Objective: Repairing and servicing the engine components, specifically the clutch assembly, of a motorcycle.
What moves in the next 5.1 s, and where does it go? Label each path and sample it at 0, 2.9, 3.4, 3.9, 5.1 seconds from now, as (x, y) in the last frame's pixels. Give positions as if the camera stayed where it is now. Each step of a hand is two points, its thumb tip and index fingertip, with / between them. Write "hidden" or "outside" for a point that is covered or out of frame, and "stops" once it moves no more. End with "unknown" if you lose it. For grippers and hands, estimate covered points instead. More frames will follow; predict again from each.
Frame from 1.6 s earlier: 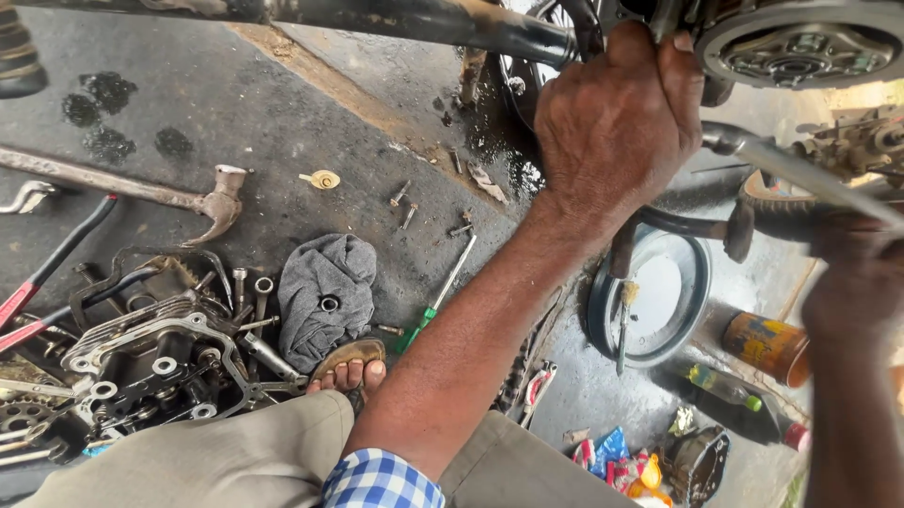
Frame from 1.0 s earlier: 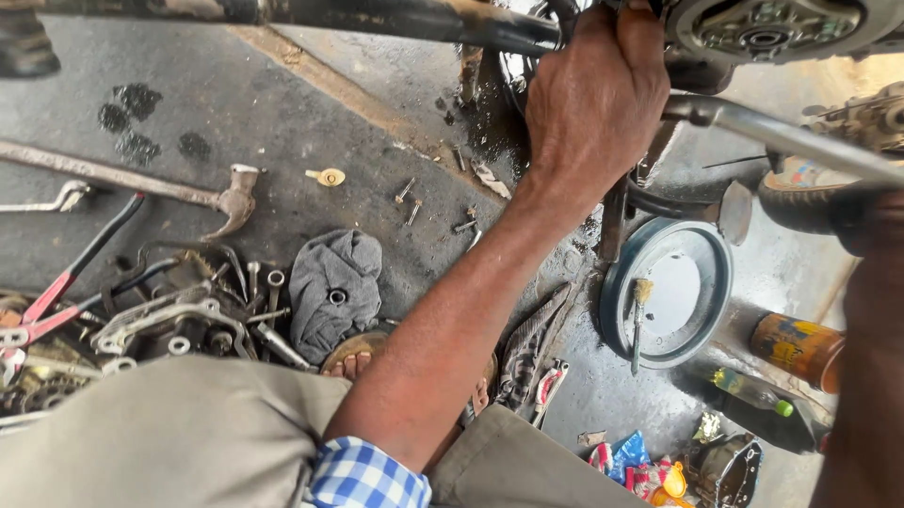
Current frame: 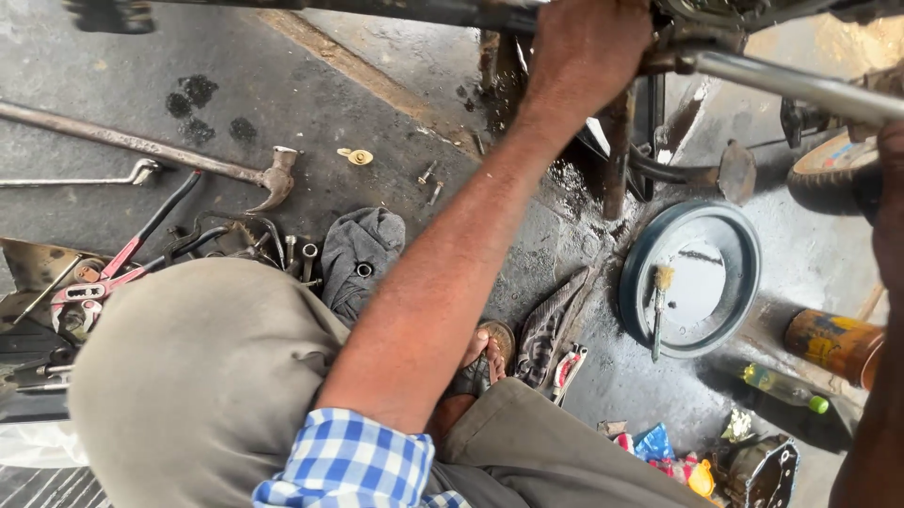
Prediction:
chrome kick-start lever: hidden hidden (796, 128) (759, 131) (716, 165)
left hand: (639, 12)/outside outside/(651, 47) outside/(644, 24) (636, 12)/(627, 15) outside/(629, 22)

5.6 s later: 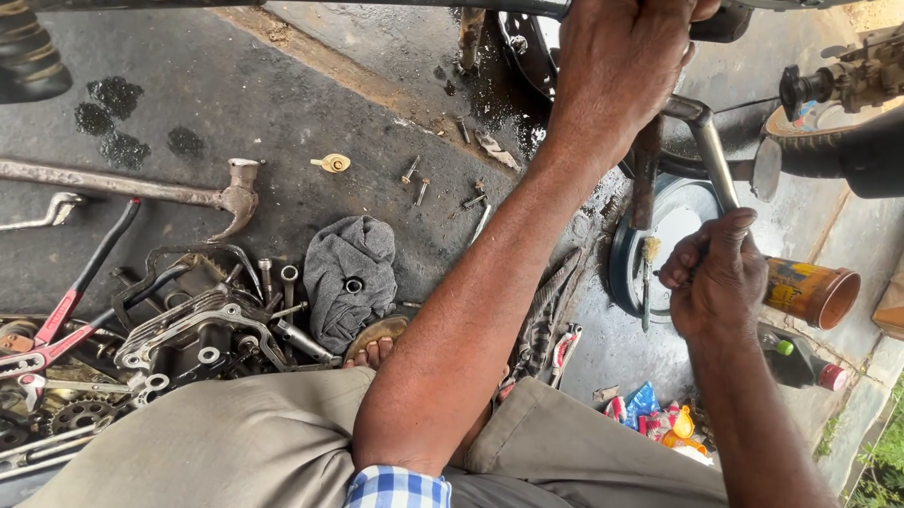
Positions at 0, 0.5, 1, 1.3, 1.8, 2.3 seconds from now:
chrome kick-start lever: (723, 186) (703, 192) (689, 196) (685, 196) (684, 191) (723, 197)
left hand: outside/(689, 42) (685, 30)/(690, 17) (685, 31)/(675, 39) (687, 31)/(677, 40) (681, 26)/(674, 36) outside
right hand: (754, 213)/(712, 239) (727, 218)/(683, 244) (712, 215)/(669, 241) (706, 213)/(664, 236) (704, 211)/(663, 237) (755, 224)/(713, 254)

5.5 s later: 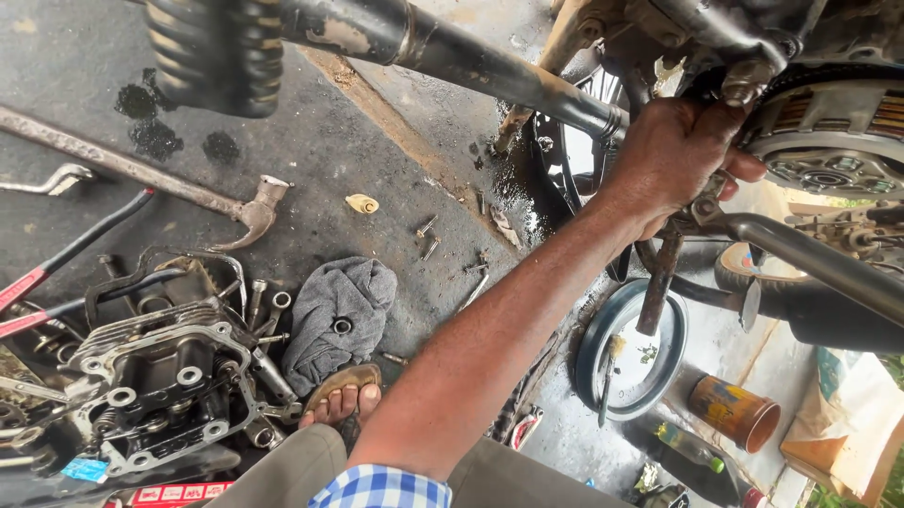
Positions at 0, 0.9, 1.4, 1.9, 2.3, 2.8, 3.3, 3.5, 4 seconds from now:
chrome kick-start lever: hidden hidden (513, 239) (451, 205) (481, 223) (485, 207) (506, 188) (514, 195) (516, 183)
left hand: (739, 107)/(745, 142) (735, 131)/(734, 132) (712, 124)/(732, 104) (687, 94)/(710, 114) (685, 129)/(698, 135) (677, 149)/(705, 124) (649, 128)/(679, 105) (630, 129)/(658, 109) (575, 170)/(591, 169)

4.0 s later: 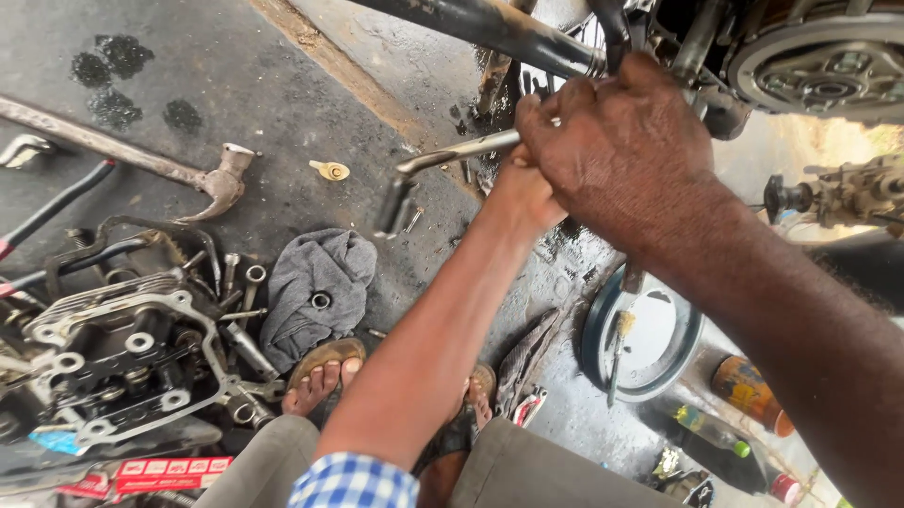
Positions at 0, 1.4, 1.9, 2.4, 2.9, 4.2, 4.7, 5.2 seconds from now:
chrome kick-start lever: (508, 138) (595, 141) (575, 132) (552, 129) (543, 112) (392, 230) (348, 226) (474, 208)
left hand: (572, 126)/(589, 125) (628, 135)/(658, 99) (637, 130)/(678, 88) (624, 140)/(651, 122) (624, 120)/(669, 69) (459, 244)/(451, 243) (401, 239)/(411, 220) (617, 101)/(606, 99)
right hand: (569, 157)/(540, 96) (739, 31)/(735, 26) (745, 19)/(727, 17) (736, 10)/(715, 15) (742, 12)/(714, 16) (711, 8)/(691, 33) (694, 56)/(707, 55) (674, 82)/(680, 92)

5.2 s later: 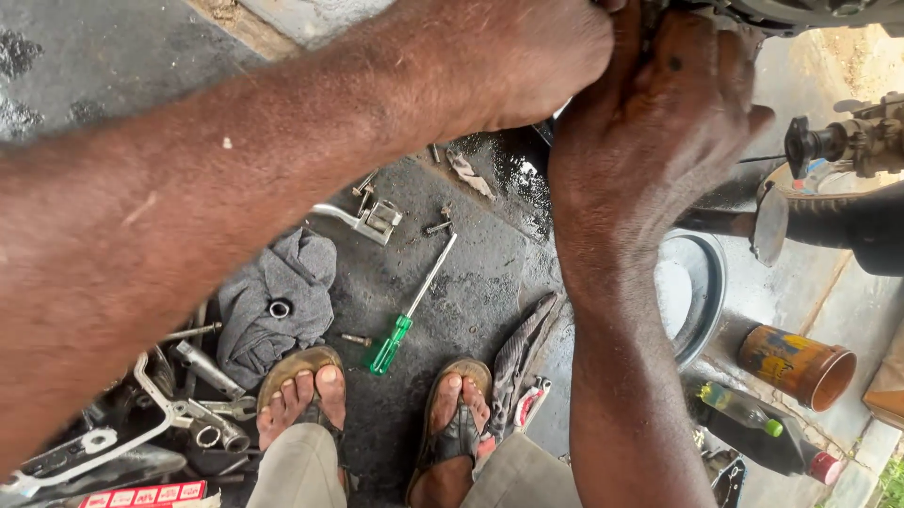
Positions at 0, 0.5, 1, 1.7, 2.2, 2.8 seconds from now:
left hand: (566, 59)/(552, 57) (623, 47)/(608, 80) (666, 19)/(642, 8) outside (653, 61)/outside (659, 27)/outside
right hand: (631, 20)/(642, 36) (673, 7)/(627, 68) (682, 19)/(625, 67) (688, 65)/(617, 133) (629, 72)/(612, 116) (614, 57)/(617, 112)

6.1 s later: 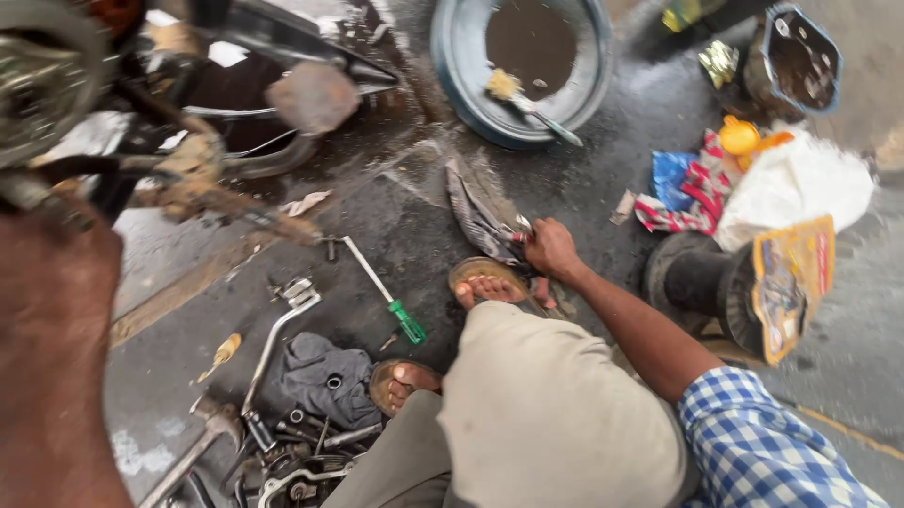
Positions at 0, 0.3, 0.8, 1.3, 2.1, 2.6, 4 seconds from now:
camouflage rag bundled with a spanner and red packet: (494, 233) (519, 220) (511, 206) (379, 205) hidden hidden (293, 389)
right hand: (527, 247)/(534, 234) (538, 243)/(543, 225) (494, 228)/(504, 217) (357, 329)/(332, 306) (213, 342)/(183, 317) (235, 358)/(215, 336) (210, 348)/(184, 299)

